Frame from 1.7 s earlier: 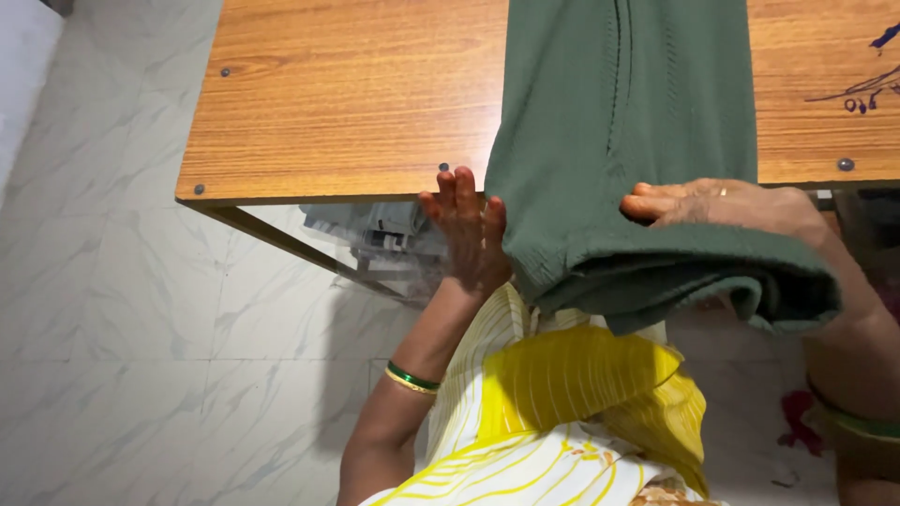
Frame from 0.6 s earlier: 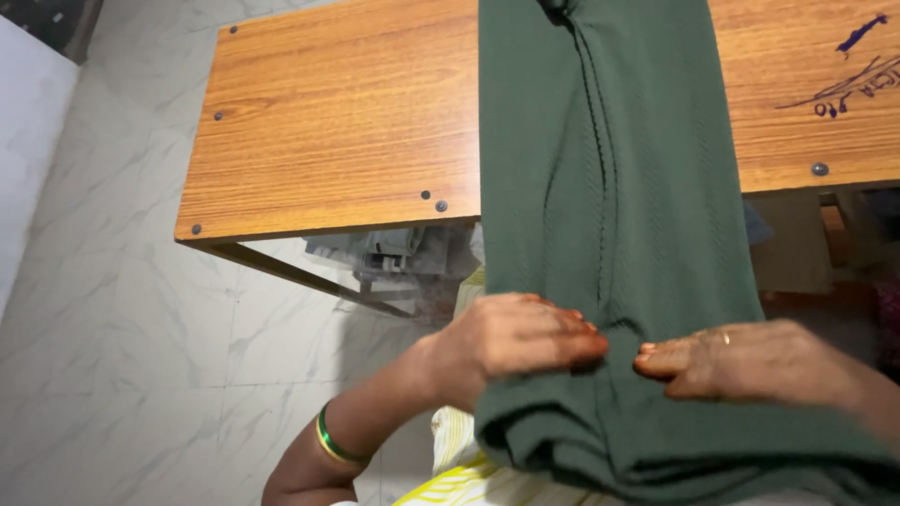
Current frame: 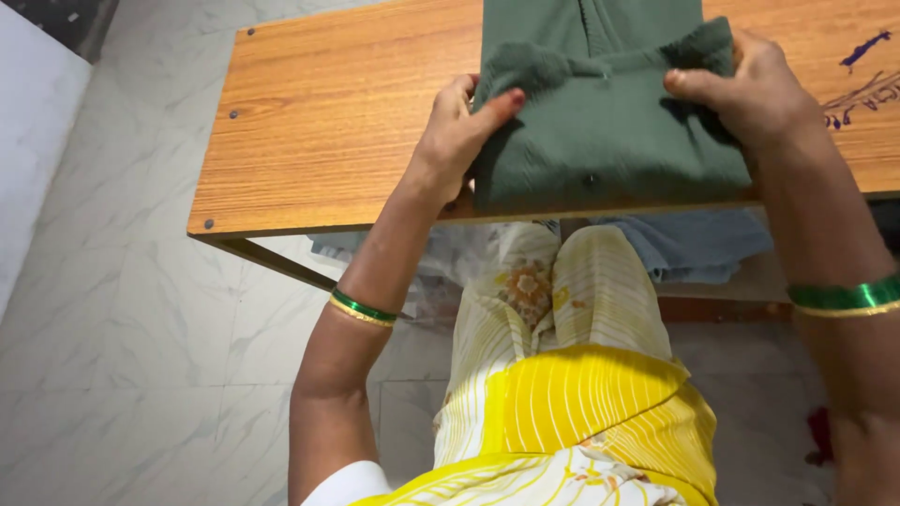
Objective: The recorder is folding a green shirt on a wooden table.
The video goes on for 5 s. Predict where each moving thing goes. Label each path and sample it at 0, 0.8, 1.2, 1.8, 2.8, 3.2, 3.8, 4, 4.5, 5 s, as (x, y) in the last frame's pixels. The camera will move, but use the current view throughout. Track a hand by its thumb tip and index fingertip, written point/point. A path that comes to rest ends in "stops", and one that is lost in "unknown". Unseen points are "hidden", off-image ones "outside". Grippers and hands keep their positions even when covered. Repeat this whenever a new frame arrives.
green shirt: (605, 105) (589, 95) (575, 102) (578, 105) (595, 75) (602, 89) (601, 83) (612, 85) (616, 81) (597, 126)
clear plastic bag: (471, 253) (472, 256) (473, 257) (549, 263) (553, 276) stops
left hand: (516, 94)/(514, 84) (546, 217)/(538, 222) (531, 269)/(511, 244) (599, 314)/(592, 294) (577, 191)/(571, 114) (535, 172)/(537, 132) (499, 177)/(502, 153) (522, 182)/(522, 149) (545, 179)/(549, 138) (493, 265)/(505, 236)
right hand: (671, 78)/(679, 61) (677, 83)/(688, 23) (661, 81)/(676, 46) (674, 88)/(680, 58) (683, 78)/(705, 25) (709, 69)/(727, 37) (677, 161)/(671, 145) (683, 170)/(676, 141) (662, 174)/(664, 147) (621, 294)/(617, 273)

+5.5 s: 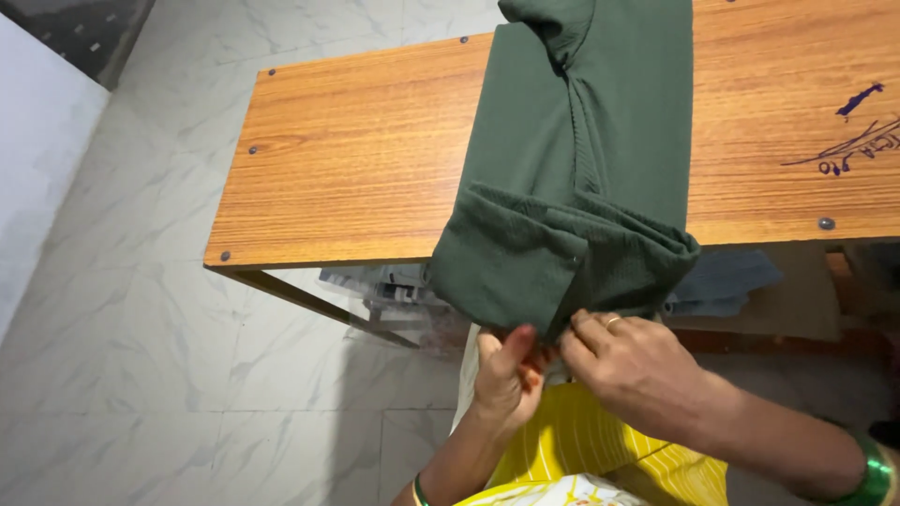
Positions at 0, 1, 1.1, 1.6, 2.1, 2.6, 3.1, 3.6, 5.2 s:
green shirt: (579, 162) (473, 147) (491, 140) (517, 132) (522, 127) (546, 121) (553, 135) (543, 156) (559, 128)
left hand: (522, 340)/(527, 308) (310, 235)/(298, 213) (297, 211)/(287, 189) (294, 129)/(286, 113) (539, 50)/(506, 8) outside (682, 88)/(726, 48) (679, 349)/(706, 343) outside
right hand: (586, 363)/(574, 335) (612, 69)/(612, 49) (628, 103)/(631, 86) (755, 69)/(752, 65) (690, 69)/(695, 4) outside (740, 96)/(721, 83) (696, 78)/(679, 48) outside

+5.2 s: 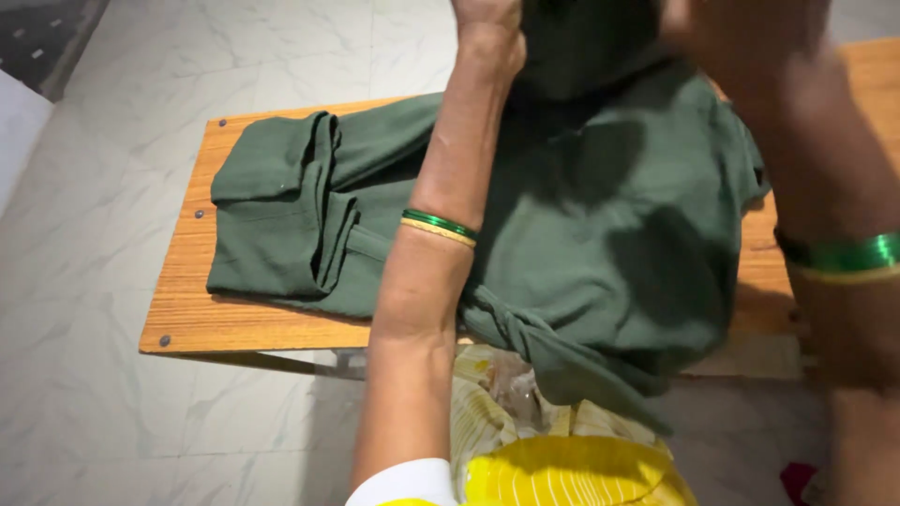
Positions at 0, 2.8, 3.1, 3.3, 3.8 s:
left hand: (595, 5)/outside outside/(561, 4) outside/(553, 4) outside/(530, 12) outside
right hand: (674, 28)/(663, 15) (580, 141)/(568, 117) (587, 127)/(590, 89) (603, 128)/(619, 50) (693, 2)/outside

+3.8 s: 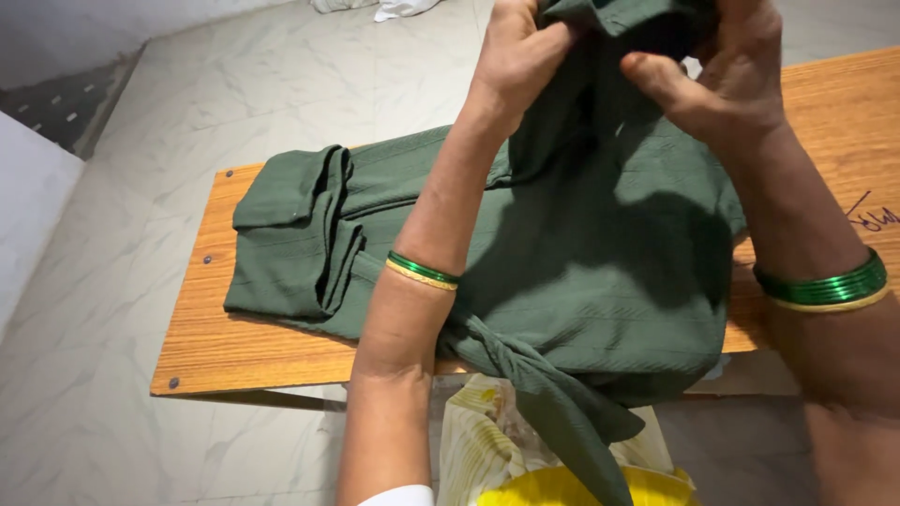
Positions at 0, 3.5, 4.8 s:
left hand: (565, 26)/(574, 34) (548, 13)/(556, 35) (670, 75)/(684, 69)
right hand: (660, 34)/(657, 14) (594, 141)/(609, 53) (662, 80)/(679, 57)

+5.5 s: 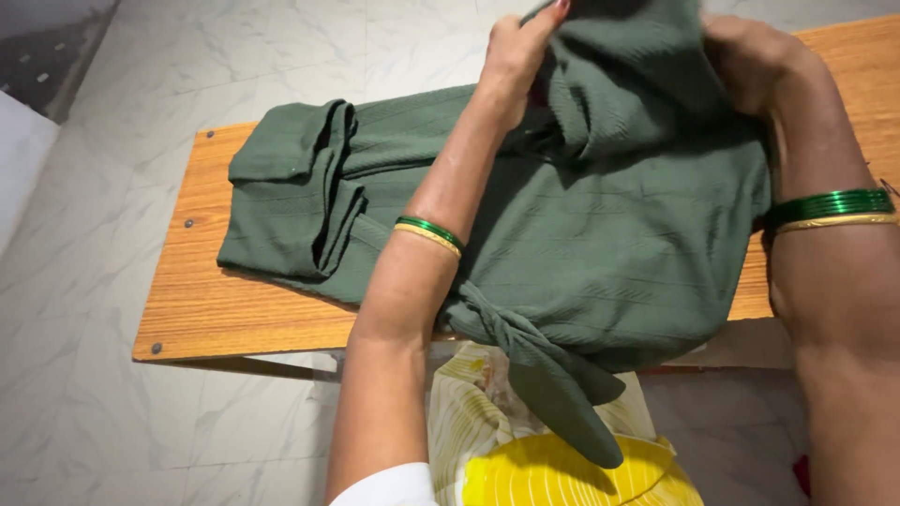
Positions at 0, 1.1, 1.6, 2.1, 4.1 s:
green shirt: (520, 218) (511, 212) (506, 214) (513, 211) (499, 213)
left hand: (560, 3)/(562, 25) (509, 25)/(494, 10) (515, 27)/outside (525, 28)/(526, 4) (591, 134)/(571, 105)
right hand: (694, 14)/(684, 26) (733, 2)/(735, 2) outside/(844, 6) outside/(853, 6) (632, 129)/(632, 115)

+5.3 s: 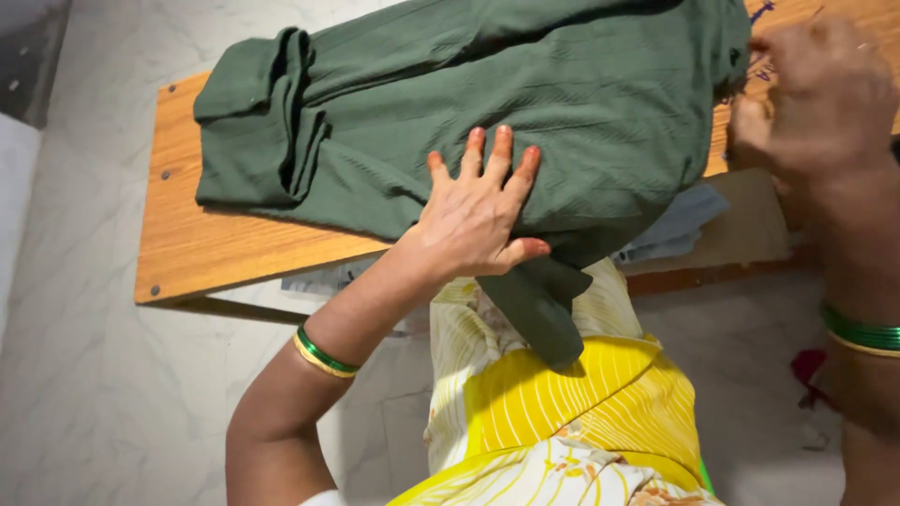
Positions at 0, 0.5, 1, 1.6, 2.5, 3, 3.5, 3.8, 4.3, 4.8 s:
green shirt: (485, 119) (480, 127) (494, 145) (529, 132) (513, 91) (512, 94) (509, 86) (509, 92) (508, 100) (531, 97)
left hand: (544, 251)/(531, 148) (532, 309)/(530, 295) (596, 286)/(582, 267) (604, 112)/(597, 67) outside/(515, 23) (540, 22)/(525, 50) (535, 103)/(517, 70) outside/(502, 17) outside outside
right hand: (762, 98)/(769, 65) (696, 138)/(678, 80) (667, 436)/(701, 289) (815, 171)/(825, 140) outside outside (726, 119)/(713, 81) outside outside outside

